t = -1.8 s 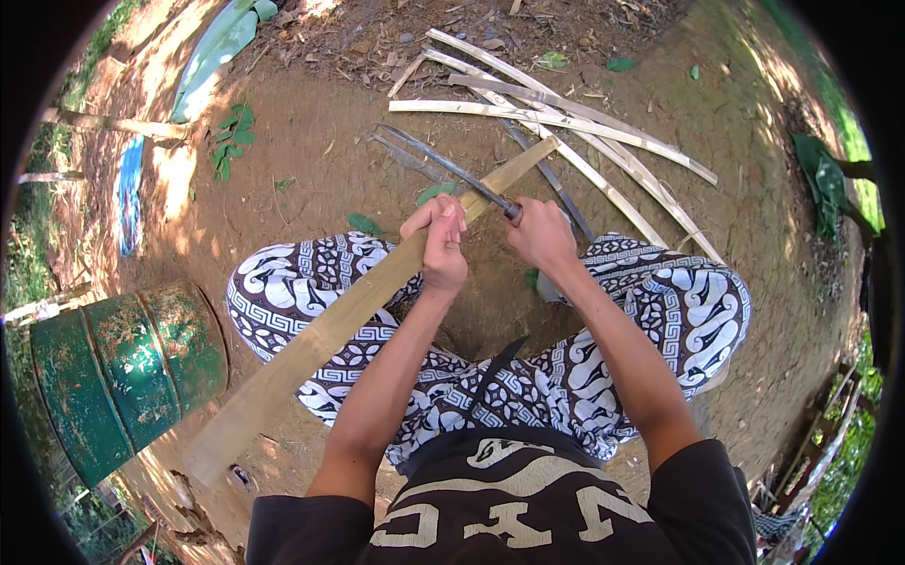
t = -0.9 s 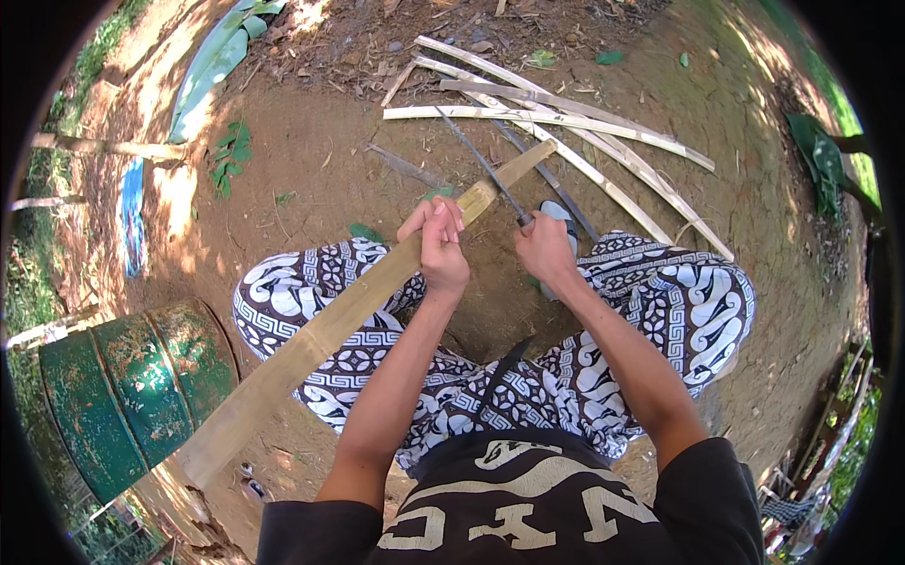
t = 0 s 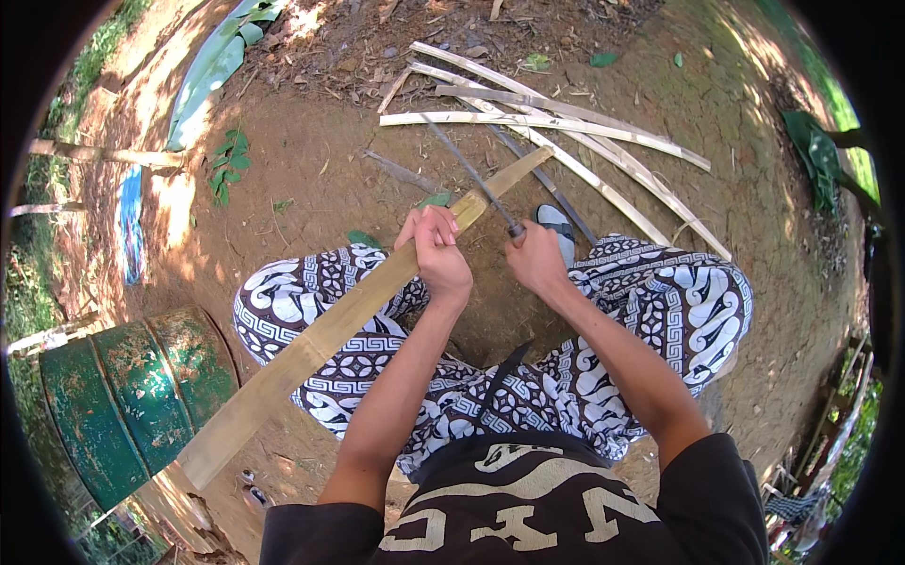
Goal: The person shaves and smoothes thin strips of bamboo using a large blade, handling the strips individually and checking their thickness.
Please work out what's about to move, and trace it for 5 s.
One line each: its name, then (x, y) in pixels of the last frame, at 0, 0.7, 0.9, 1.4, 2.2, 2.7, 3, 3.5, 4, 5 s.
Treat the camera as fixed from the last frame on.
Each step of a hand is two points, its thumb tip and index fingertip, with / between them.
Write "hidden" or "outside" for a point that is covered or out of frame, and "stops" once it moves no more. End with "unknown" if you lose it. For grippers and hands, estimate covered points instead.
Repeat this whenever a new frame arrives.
long flat bamboo strip: (366, 299) (381, 305) (379, 304) (380, 298) (380, 295) (363, 284) (374, 289) (378, 290) (368, 288) (442, 330)
machete with reddish handle: (477, 179) (456, 193) (490, 175) (474, 188) (536, 172) (482, 189) (533, 175) (539, 178) (510, 178) (549, 190)
left hand: (426, 210)/(439, 238) (451, 218)/(451, 248) (449, 218)/(449, 247) (439, 214)/(443, 246) (438, 212)/(441, 246) (411, 214)/(417, 241) (424, 214)/(428, 242) (425, 212)/(430, 242) (428, 212)/(432, 242) (516, 278)/(483, 271)
right hand: (514, 241)/(519, 242) (512, 242)/(520, 241) (519, 236)/(526, 237) (516, 239)/(522, 240) (548, 227)/(554, 230) (518, 243)/(522, 242) (552, 233)/(557, 235) (549, 231)/(555, 235) (538, 235)/(544, 235) (588, 223)/(591, 224)

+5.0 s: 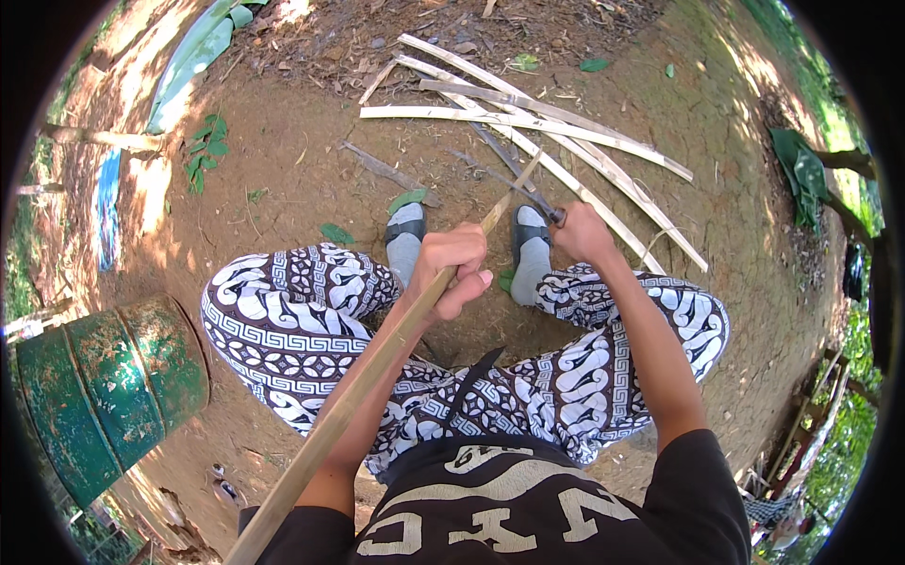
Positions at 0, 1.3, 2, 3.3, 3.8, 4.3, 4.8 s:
long flat bamboo strip: (406, 332) (381, 248) (425, 282) (438, 188) (459, 191) (455, 216) (453, 232)
machete with reddish handle: (519, 191) (557, 117) (538, 117) (497, 114) (473, 129) (482, 130) (438, 182)
left hand: (481, 280)/(448, 272) (434, 252)/(418, 232) (458, 226)/(471, 229) (487, 167)/(465, 176) (470, 221)/(448, 217) (466, 250)/(453, 249) (461, 262)/(448, 263)
right hand: (558, 224)/(561, 225) (534, 154)/(519, 186) (518, 177)/(536, 203) (539, 187)/(558, 196) (534, 193)/(549, 191) (554, 175)/(564, 175) (520, 204)/(528, 198)

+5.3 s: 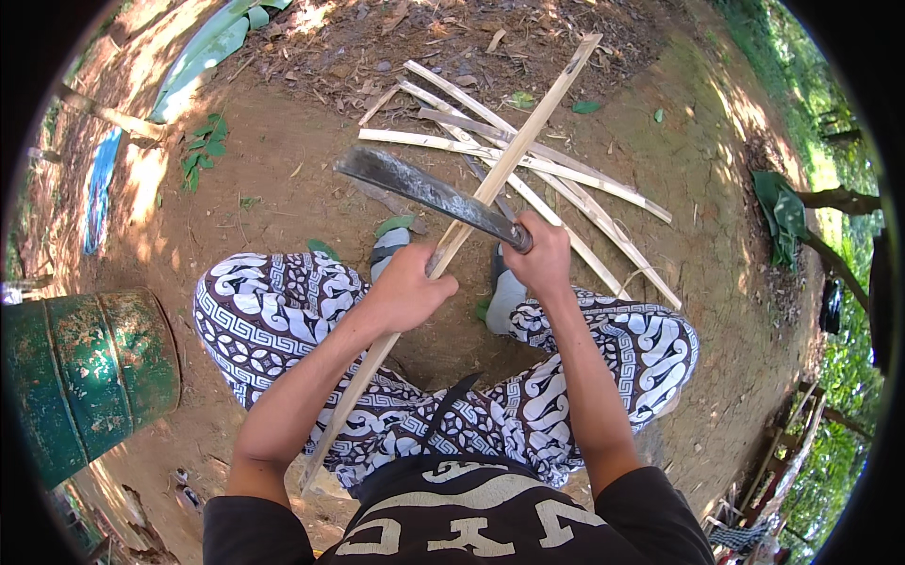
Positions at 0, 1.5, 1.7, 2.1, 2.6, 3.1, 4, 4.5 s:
long flat bamboo strip: (445, 251) (439, 260) (442, 255) (442, 264) (437, 245) (438, 262) (446, 274) (450, 281)
machete with reddish handle: (444, 199) (470, 186) (492, 171) (561, 137) (485, 169) (438, 223) (591, 152) (612, 169)
left hand: (451, 281)/(440, 276) (441, 287)/(429, 268) (441, 281)/(429, 260) (437, 296)/(427, 277) (439, 278)/(432, 256) (429, 295)/(423, 279) (434, 317)/(430, 300) (440, 314)/(430, 298)
right hand: (517, 228)/(525, 227) (537, 220)/(546, 218) (544, 210)/(556, 207) (566, 206)/(575, 210) (538, 225)/(551, 222) (525, 233)/(535, 228) (598, 204)/(603, 212) (602, 212)/(606, 218)

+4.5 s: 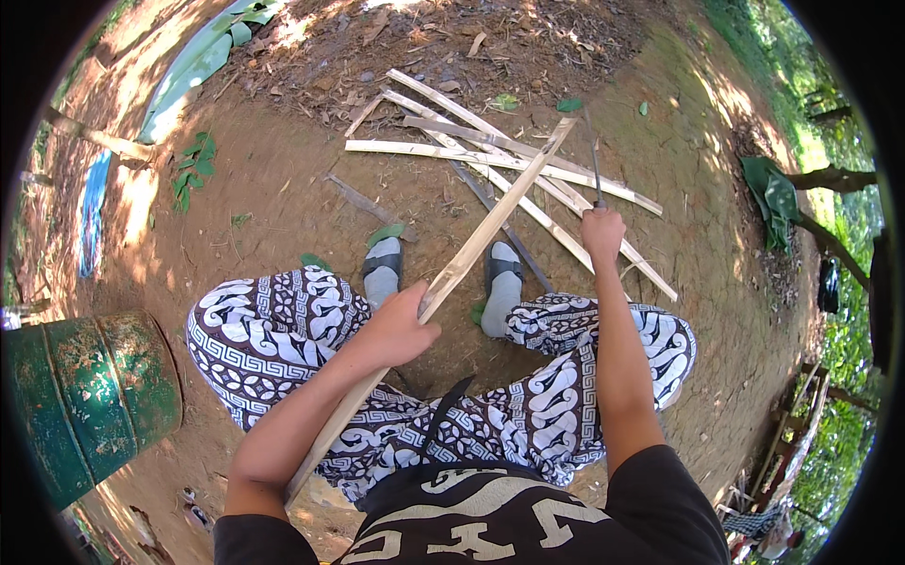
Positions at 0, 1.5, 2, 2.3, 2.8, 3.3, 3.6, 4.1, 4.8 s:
long flat bamboo strip: (438, 290) (448, 279) (433, 291) (423, 292) (423, 289) (422, 282) (419, 276) (439, 296) (428, 323)
machete with reddish handle: (595, 165) (497, 175) (566, 149) (595, 150) (386, 265) (445, 217) (428, 203) (426, 237) (482, 209)
left hand: (430, 323)/(420, 308) (445, 296)/(441, 287) (424, 320)/(420, 308) (410, 337)/(406, 317) (428, 310)/(410, 289) (423, 317)/(405, 287) (421, 319)/(404, 289) (425, 342)/(410, 312) (413, 378)/(402, 350)
right hand: (589, 208)/(593, 215) (550, 219)/(559, 221) (583, 203)/(591, 207) (598, 208)/(602, 218) (479, 272)/(489, 263) (518, 237)/(531, 231) (501, 248)/(514, 244) (520, 240)/(529, 237) (547, 223)/(556, 225)

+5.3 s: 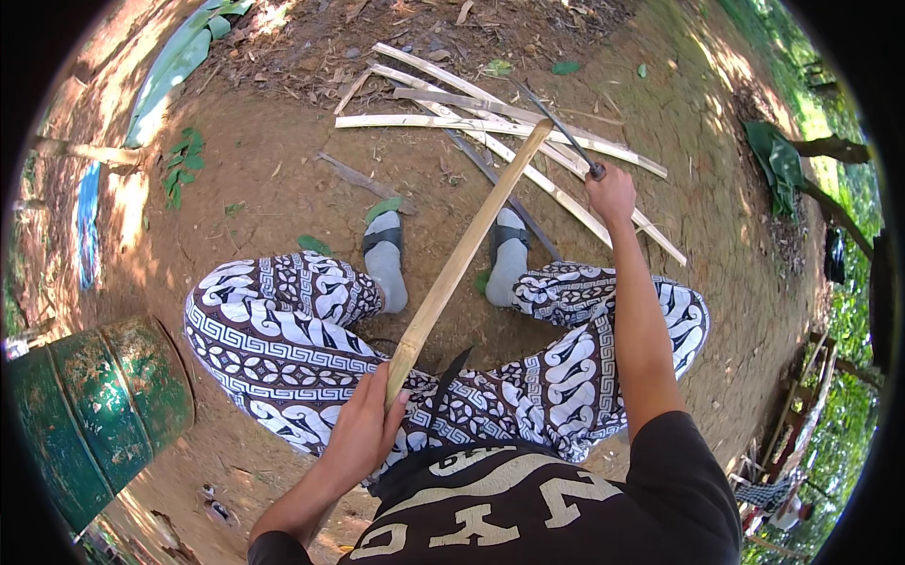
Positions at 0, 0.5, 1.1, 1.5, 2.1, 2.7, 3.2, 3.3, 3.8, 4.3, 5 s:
long flat bamboo strip: (427, 315) (392, 279) (397, 253) (426, 225) (375, 151) (432, 181) (429, 200) (437, 217) (451, 263) (437, 268) (428, 272)
machete with reddish handle: (564, 133) (586, 131) (534, 101) (590, 86) (546, 95) (618, 93) (524, 103) (481, 123) (399, 242) (424, 219) (397, 226)
left hand: (405, 395)/(394, 364) (389, 302)/(389, 282) (412, 176)/(431, 177) (405, 124)/(425, 134) (418, 145)/(419, 147) (481, 195)/(433, 151) (455, 208)/(428, 232) (461, 227)/(440, 251) (458, 282)/(454, 284) (443, 289)/(440, 291) (433, 296)/(433, 300)
right hand: (591, 172)/(597, 175) (564, 175)/(573, 182) (518, 180)/(529, 199) (564, 158)/(564, 172) (546, 165)/(554, 149) (568, 166)/(575, 170) (566, 180)/(571, 164) (548, 193)/(557, 192) (497, 251)/(506, 242) (516, 215)/(528, 212) (490, 239)/(500, 230)

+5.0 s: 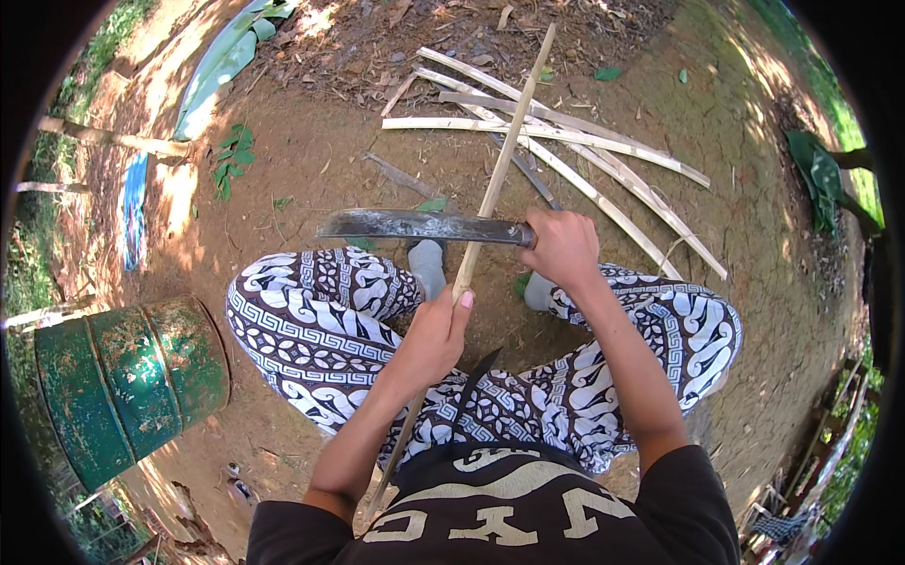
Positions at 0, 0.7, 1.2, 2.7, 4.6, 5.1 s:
long flat bamboo strip: (465, 271) (466, 275) (461, 271) (471, 292) (465, 276) (464, 278)
machete with reddish handle: (438, 226) (479, 218) (468, 191) (591, 118) (434, 202) (485, 176)
left hand: (468, 295)/(469, 299) (464, 303)/(464, 308) (461, 302)/(464, 308) (449, 366)/(457, 361) (489, 268)/(471, 301) (483, 276)/(469, 301)
right hand: (528, 243)/(538, 235) (548, 227)/(561, 224) (549, 227)/(558, 224) (564, 153)/(544, 176) (531, 231)/(539, 224) (565, 204)/(576, 200)

